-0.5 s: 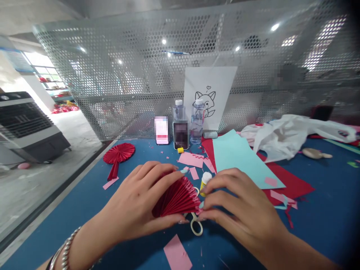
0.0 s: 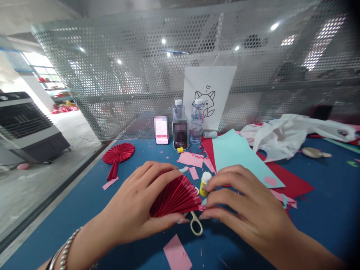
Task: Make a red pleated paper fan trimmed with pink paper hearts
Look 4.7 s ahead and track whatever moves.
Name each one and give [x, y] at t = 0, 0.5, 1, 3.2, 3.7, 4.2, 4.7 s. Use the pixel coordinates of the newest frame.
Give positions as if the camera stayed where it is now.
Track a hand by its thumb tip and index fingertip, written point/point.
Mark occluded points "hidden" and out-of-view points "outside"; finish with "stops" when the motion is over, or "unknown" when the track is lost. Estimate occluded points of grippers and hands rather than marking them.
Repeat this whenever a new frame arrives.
small red pleated paper fan: [177, 197] [176, 200] [176, 202] hidden [195, 216] [198, 230] [200, 211]
left hand: [183, 216]/[184, 175] [182, 219]/[185, 177] [183, 220]/[188, 180] [195, 248]/[205, 211] [198, 227]/[200, 223] [203, 260]/[205, 231] [185, 190]/[182, 184]
right hand: [207, 204]/[209, 208] [210, 212]/[209, 204] [208, 215]/[204, 207] [198, 237]/[182, 207] [202, 218]/[195, 206] [204, 233]/[203, 217] [197, 192]/[200, 176]

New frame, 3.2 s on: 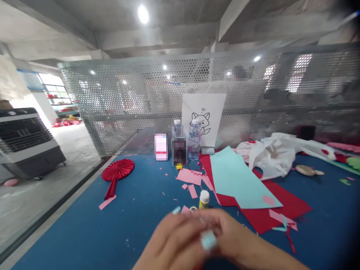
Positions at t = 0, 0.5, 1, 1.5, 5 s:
small red pleated paper fan: hidden [194, 238] [198, 253] [199, 232] [162, 183]
large red paper sheet: [278, 204] [278, 204] [278, 204] [278, 204] outside
left hand: outside/[204, 231] [197, 250]/[200, 246] outside/[205, 255] [184, 209]/[181, 202] unknown
right hand: [196, 258]/[181, 227] [201, 240]/[193, 226] [203, 256]/[201, 238] [196, 211]/[199, 195] [238, 264]/[223, 223]

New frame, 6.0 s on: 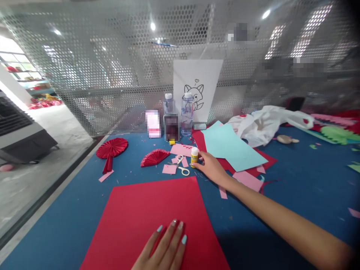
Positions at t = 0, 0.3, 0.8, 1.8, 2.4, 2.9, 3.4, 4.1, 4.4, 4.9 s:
large red paper sheet: [155, 221] [162, 212] [167, 210] [167, 208] [167, 210] [168, 210] [166, 210] [168, 211] [167, 211] [170, 208]
left hand: [178, 260]/[192, 239] [198, 257]/[200, 229] [174, 262]/[187, 231] outside/[193, 249] outside/[164, 246] outside/[156, 251] outside/[160, 253] outside/[164, 252] outside/[163, 251] [145, 252]/[154, 249]
right hand: [193, 162]/[195, 154] [206, 222]/[205, 207] [213, 244]/[215, 250] outside/[182, 246] outside/[189, 245] outside/[186, 246] outside/[185, 246] [211, 266]/[192, 246] [207, 253]/[198, 245] [214, 252]/[204, 248]

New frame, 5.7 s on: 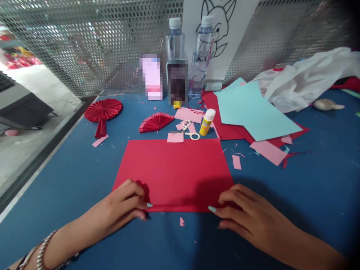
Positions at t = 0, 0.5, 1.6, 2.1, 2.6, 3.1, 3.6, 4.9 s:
large red paper sheet: [174, 174] [174, 173] [174, 170] [172, 168] [173, 170] [172, 166] [174, 162] [174, 163]
left hand: [140, 214]/[147, 213] [128, 215]/[140, 209] [157, 219]/[169, 203] [165, 205]/[175, 200] [164, 202]/[172, 200] [164, 185]/[161, 187] [159, 182]/[174, 168] [122, 222]/[131, 191]
right hand: [222, 216]/[215, 215] [245, 218]/[223, 211] [237, 194]/[207, 196] [206, 208]/[190, 194] [206, 203]/[197, 198] [207, 186]/[206, 192] [202, 207]/[182, 189] [150, 219]/[134, 200]

